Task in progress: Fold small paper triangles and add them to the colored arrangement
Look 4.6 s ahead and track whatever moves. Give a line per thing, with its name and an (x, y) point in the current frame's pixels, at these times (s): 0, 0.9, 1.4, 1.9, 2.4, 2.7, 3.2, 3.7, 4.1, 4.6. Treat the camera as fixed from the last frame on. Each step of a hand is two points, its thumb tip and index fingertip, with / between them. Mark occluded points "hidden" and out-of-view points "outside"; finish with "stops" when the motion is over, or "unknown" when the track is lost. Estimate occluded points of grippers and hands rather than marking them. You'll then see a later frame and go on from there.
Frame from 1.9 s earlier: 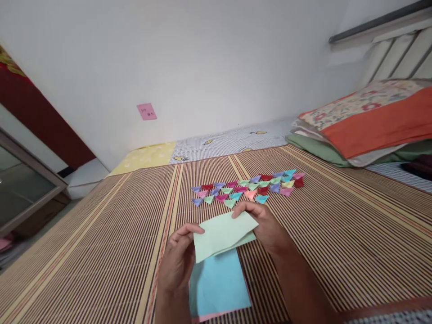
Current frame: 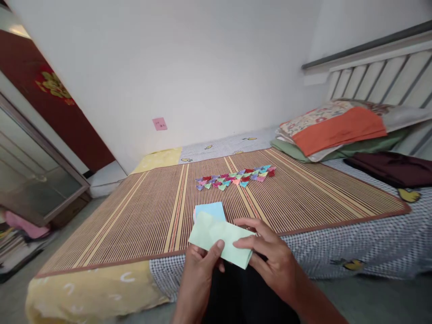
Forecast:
light green paper sheet: (221, 239) (215, 238) (220, 239) (220, 244) (218, 250) (216, 249) (220, 253) (226, 244) (225, 237) (224, 250)
left hand: (225, 237)/(226, 244) (220, 245)/(223, 236) (225, 252)/(228, 246) (231, 254)/(229, 250) (213, 246)/(215, 238) (214, 249)/(212, 238) (233, 257)/(231, 259) (227, 258)/(227, 254) (230, 258)/(229, 253) (220, 254)/(227, 265)
right hand: (247, 245)/(233, 248) (245, 248)/(247, 259) (249, 249)/(252, 263) (243, 253)/(249, 267) (253, 260)/(244, 271) (251, 252)/(244, 239) (240, 253)/(240, 257) (250, 246)/(247, 246) (246, 251)/(243, 257) (246, 256)/(238, 257)

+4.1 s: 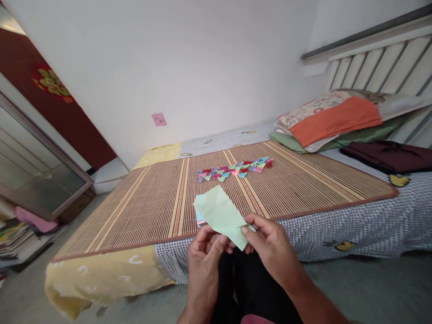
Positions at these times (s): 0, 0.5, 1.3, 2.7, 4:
light green paper sheet: (222, 216) (221, 227) (219, 219) (213, 225) (218, 222)
left hand: (227, 232)/(226, 229) (217, 229)/(224, 238) (224, 232)/(227, 224) (226, 228)/(223, 223) (231, 232)/(229, 228)
right hand: (240, 226)/(238, 232) (241, 231)/(234, 232) (239, 227)/(241, 239) (235, 228)/(243, 241) (232, 221)/(235, 231)

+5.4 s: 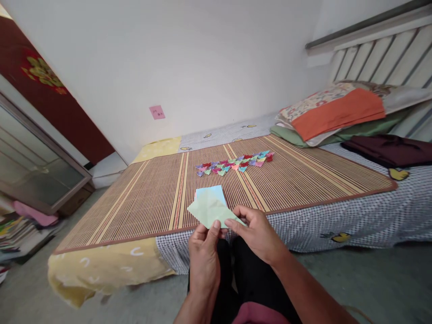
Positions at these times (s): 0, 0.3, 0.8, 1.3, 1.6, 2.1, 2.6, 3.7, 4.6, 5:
light green paper sheet: (213, 213) (210, 211) (207, 214) (206, 217) (205, 222) (207, 229) (207, 225) (208, 215) (228, 207) (243, 241)
left hand: (219, 220)/(219, 218) (220, 218)/(216, 216) (221, 218)/(216, 218) (221, 220)/(211, 209) (221, 219)/(208, 207) (221, 226)/(212, 218) (222, 223)/(215, 218) (223, 222)/(221, 223) (212, 220)/(215, 228) (230, 228)/(234, 231)
right hand: (225, 220)/(231, 227) (229, 220)/(232, 227) (231, 210)/(234, 223) (218, 219)/(218, 217) (222, 212)/(226, 229) (220, 212)/(220, 223) (228, 206)/(219, 219) (229, 210)/(229, 216) (238, 213)/(243, 220) (238, 223)/(235, 219)

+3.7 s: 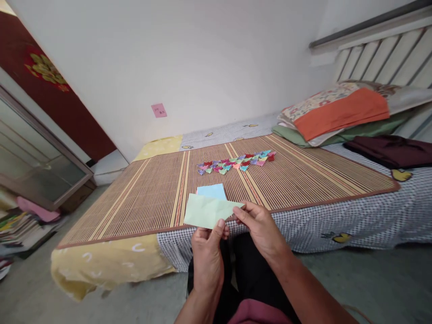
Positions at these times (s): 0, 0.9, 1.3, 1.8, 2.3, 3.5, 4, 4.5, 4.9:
light green paper sheet: (210, 212) (230, 204) (244, 238) (229, 222) (231, 217) (234, 219) (229, 217) (228, 215) (226, 214)
left hand: (225, 219)/(222, 220) (213, 216)/(216, 225) (231, 225)/(236, 228) (226, 221)/(226, 228) (231, 224)/(236, 226) (238, 226)/(240, 232) (234, 225)/(234, 232) (232, 223)/(232, 230) (229, 222)/(230, 229)
right hand: (231, 207)/(231, 214) (240, 210)/(245, 218) (240, 220)/(236, 216) (249, 226)/(231, 232) (240, 220)/(245, 229) (245, 213)/(248, 223) (246, 211)/(249, 203) (232, 216)/(232, 226) (243, 209)/(242, 228)

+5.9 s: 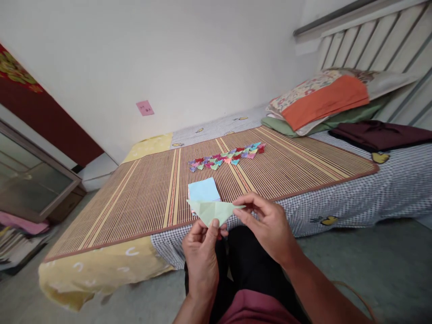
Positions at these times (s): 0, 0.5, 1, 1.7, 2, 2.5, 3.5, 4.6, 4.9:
light green paper sheet: (214, 212) (217, 212) (226, 214) (230, 209) (231, 210) (230, 225) (219, 218) stops
left hand: (219, 219)/(218, 225) (222, 220)/(222, 225) (230, 223)/(229, 233) (233, 226)/(231, 233) (232, 227)/(232, 236) (237, 232)/(233, 226) (231, 219)/(225, 229) (233, 219)/(230, 214) (230, 218)/(229, 217)
right hand: (235, 208)/(233, 205) (238, 207)/(243, 214) (229, 212)/(231, 217) (233, 206)/(239, 217) (234, 208)/(242, 218) (238, 218)/(237, 211) (230, 219)/(237, 236) (225, 209)/(221, 221) (237, 205)/(233, 191)

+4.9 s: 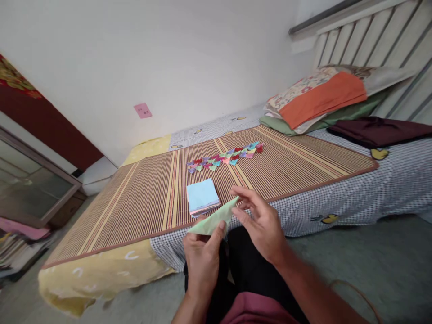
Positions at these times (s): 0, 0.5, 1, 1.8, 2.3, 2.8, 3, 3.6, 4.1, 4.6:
light green paper sheet: (217, 221) (213, 225) (219, 228) (220, 227) (221, 224) (221, 221) (221, 221) (217, 215) (229, 229) (219, 220)
left hand: (227, 220)/(226, 219) (223, 225)/(224, 233) (229, 229)/(228, 225) (231, 230)/(228, 227) (229, 225)/(225, 212) (227, 224)/(216, 230) (228, 224)/(221, 226) (224, 219)/(217, 208) (224, 227)/(221, 229) (214, 218)/(211, 225)
right hand: (233, 207)/(229, 192) (235, 213)/(238, 217) (239, 220)/(244, 222) (243, 214)/(249, 218) (243, 211)/(244, 208) (242, 209)/(242, 199) (243, 206)/(242, 197) (225, 221)/(228, 225) (234, 227)/(236, 235) (232, 225)/(236, 237)

